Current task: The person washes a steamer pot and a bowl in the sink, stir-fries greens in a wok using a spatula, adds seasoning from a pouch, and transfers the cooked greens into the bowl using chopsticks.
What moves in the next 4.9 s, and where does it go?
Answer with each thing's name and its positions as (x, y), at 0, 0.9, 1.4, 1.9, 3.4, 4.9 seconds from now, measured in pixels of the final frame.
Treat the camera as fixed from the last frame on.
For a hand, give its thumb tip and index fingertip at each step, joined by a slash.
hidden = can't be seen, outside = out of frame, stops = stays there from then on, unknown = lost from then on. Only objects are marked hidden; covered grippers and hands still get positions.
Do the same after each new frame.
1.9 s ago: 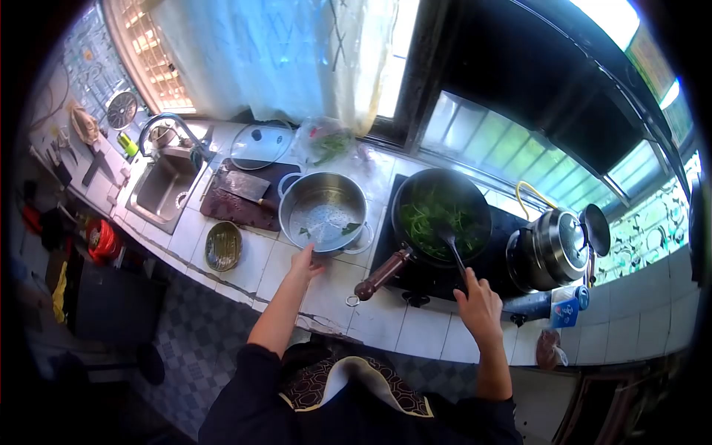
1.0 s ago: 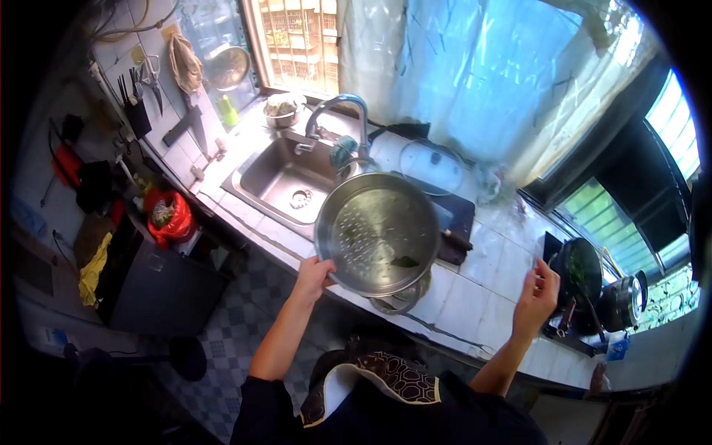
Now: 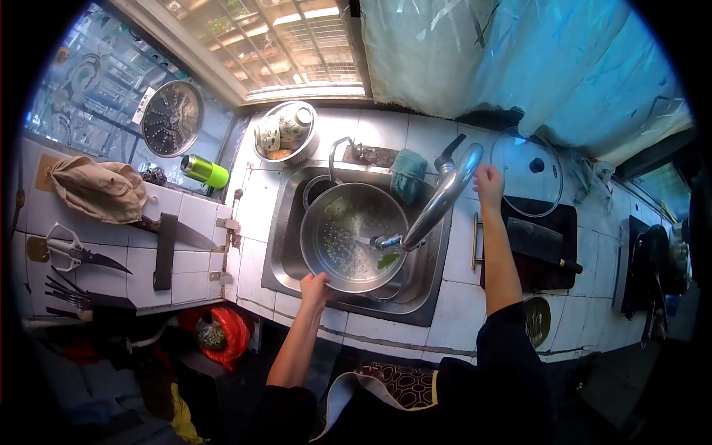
perforated steel steamer pot: (354, 237) (351, 236) (366, 243) (364, 245) (284, 257) hidden
chrome faucet lever: (453, 147) (453, 147) (453, 147) (461, 134) (458, 153) (458, 153)
left hand: (325, 273)/(325, 269) (316, 243)/(313, 250) (362, 228)/(357, 228) (379, 254)/(372, 239) (282, 344)/(271, 324) unknown
right hand: (478, 163)/(474, 166) (356, 225)/(356, 220) (475, 179)/(476, 178) (460, 119)/(457, 137) (334, 270)/(314, 262) unknown

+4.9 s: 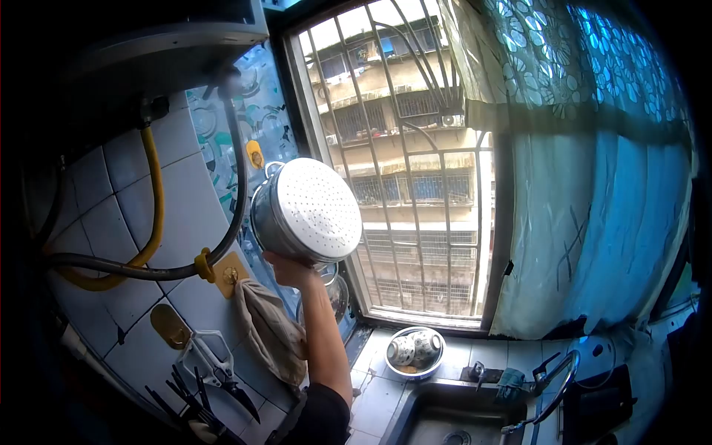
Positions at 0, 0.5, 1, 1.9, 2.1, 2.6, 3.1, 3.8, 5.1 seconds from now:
green ribbed bowl: outside outside outside outside outside outside outside outside (488, 421)

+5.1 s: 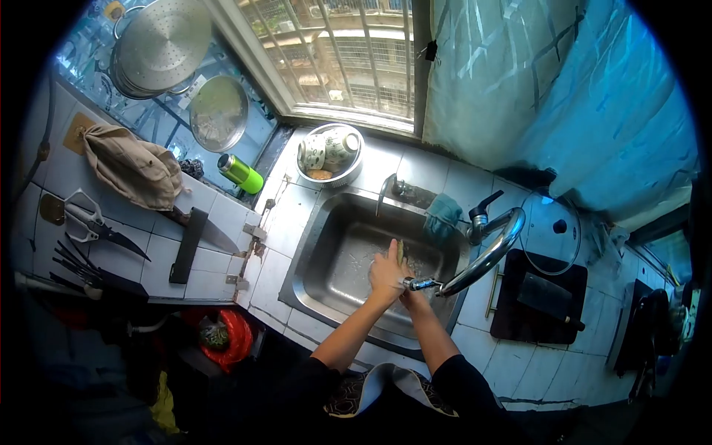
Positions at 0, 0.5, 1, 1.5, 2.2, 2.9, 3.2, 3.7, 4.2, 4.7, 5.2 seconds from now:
green ribbed bowl: (400, 261) (407, 267) (405, 289) (408, 316) (504, 399) (557, 366) (559, 351) (580, 367) stops
long dark spatula: (653, 355) (653, 355) (653, 355) (653, 355) (653, 355) (653, 355) (661, 351) (665, 359) (664, 356) (665, 325) hidden
leafy greens: (652, 319) (652, 319) (652, 319) (652, 319) (652, 319) (652, 319) (651, 330) (659, 339) (658, 339) (648, 323) (659, 355)
chrome faucet lever: (488, 200) (488, 200) (504, 209) (497, 211) stops
left hand: (405, 260)/(392, 237) (402, 271)/(396, 246) (397, 287)/(402, 274) (403, 314)/(412, 295) (508, 403)/(523, 386) (551, 378)/(550, 372) (557, 365)/(555, 359) (607, 372)/(603, 368) (640, 383)/(640, 379) stops
right hand: (404, 254)/(390, 251) (457, 252)/(465, 247) (506, 201)/(508, 201) (542, 335)/(545, 329) (579, 419)/(581, 416) unknown

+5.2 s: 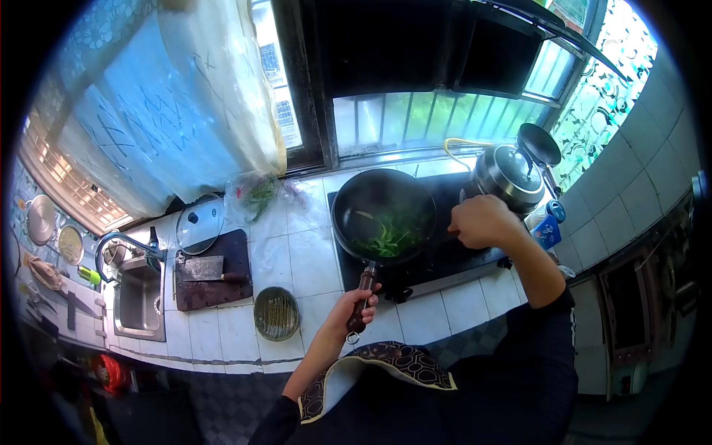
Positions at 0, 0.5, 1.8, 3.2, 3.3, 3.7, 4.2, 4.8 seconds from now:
long dark spatula: (436, 238) (418, 191) (400, 242) stops
pair of dark chopsticks: hidden hidden hidden hidden hidden hidden (66, 356) (228, 441)
leafy greens: (388, 237) (377, 218) (373, 211) stops
left hand: (368, 291)/(379, 285) (367, 290)/(379, 285) (287, 333)/(291, 325) (119, 394)/(119, 392) (118, 391)/(118, 389) (106, 384)/(105, 381) (104, 367)/(104, 360) (224, 426)/(230, 430)
right hand: (464, 234)/(458, 230) (437, 197)/(440, 198) (399, 252)/(405, 234) unknown

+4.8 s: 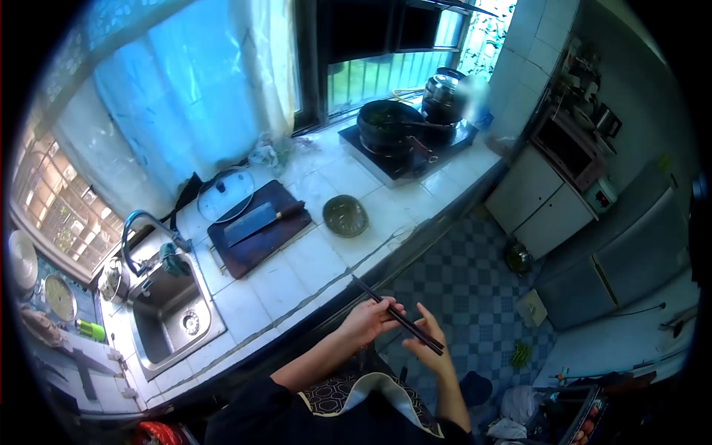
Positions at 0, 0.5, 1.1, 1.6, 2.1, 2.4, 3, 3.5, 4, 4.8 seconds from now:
long dark spatula: (423, 125) (423, 125) (414, 117) (411, 113) (393, 123) (391, 119) (402, 117) (397, 116) (396, 123) (397, 128)
pair of dark chopsticks: (397, 315) (489, 220) (492, 131) (403, 95) (402, 104) (411, 105) (419, 98) (438, 83) (411, 96) (415, 96)
leafy greens: (383, 118) (383, 118) (383, 118) (395, 116) (392, 116) (395, 111) (411, 108) (411, 108) (395, 128) (396, 121)
green leafy sprig: hidden hidden hidden hidden hidden hidden (406, 94) (415, 60) (393, 108) hidden
left hand: (385, 297)/(392, 298) (454, 199)/(461, 203) (433, 120)/(434, 121) (425, 125)/(425, 129) (398, 125)/(400, 126) (394, 123)/(399, 122) (412, 118)/(411, 119) (413, 115)/(408, 118) (417, 140)/(413, 142) (425, 150)/(415, 149)
right hand: (409, 327)/(411, 318) (490, 215)/(487, 217) (499, 129)/(495, 130) (397, 91)/(395, 92) (398, 102)/(397, 102) (405, 100)/(401, 102) (421, 91)/(417, 92) (436, 79)/(433, 78) (407, 92)/(407, 93) (411, 96)/(409, 96)

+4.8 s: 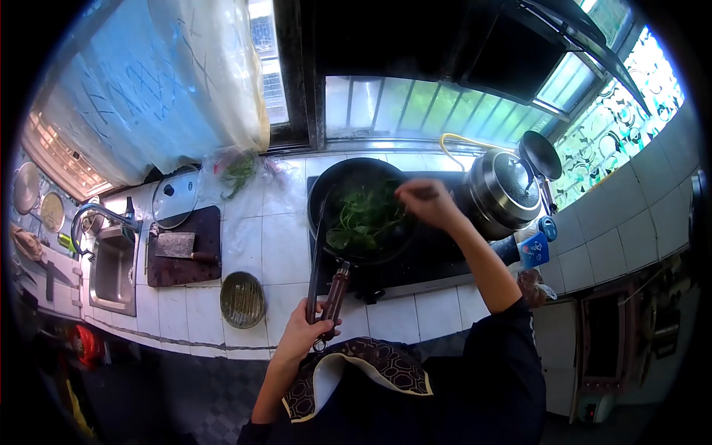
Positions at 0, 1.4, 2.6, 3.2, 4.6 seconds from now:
long dark spatula: (317, 256) (300, 245) (303, 256) (299, 247) (297, 235)
pair of dark chopsticks: (412, 196) (425, 200) (402, 205) (384, 196) (416, 213)
left hand: (330, 319)/(323, 304) (302, 309)/(302, 303) (298, 309)/(301, 297) (295, 295)/(300, 283) (284, 260)/(284, 261)
right hand: (402, 194)/(399, 191) (424, 190)/(419, 195) (394, 196)/(393, 200) (374, 191)/(371, 193) (410, 203)/(408, 208)

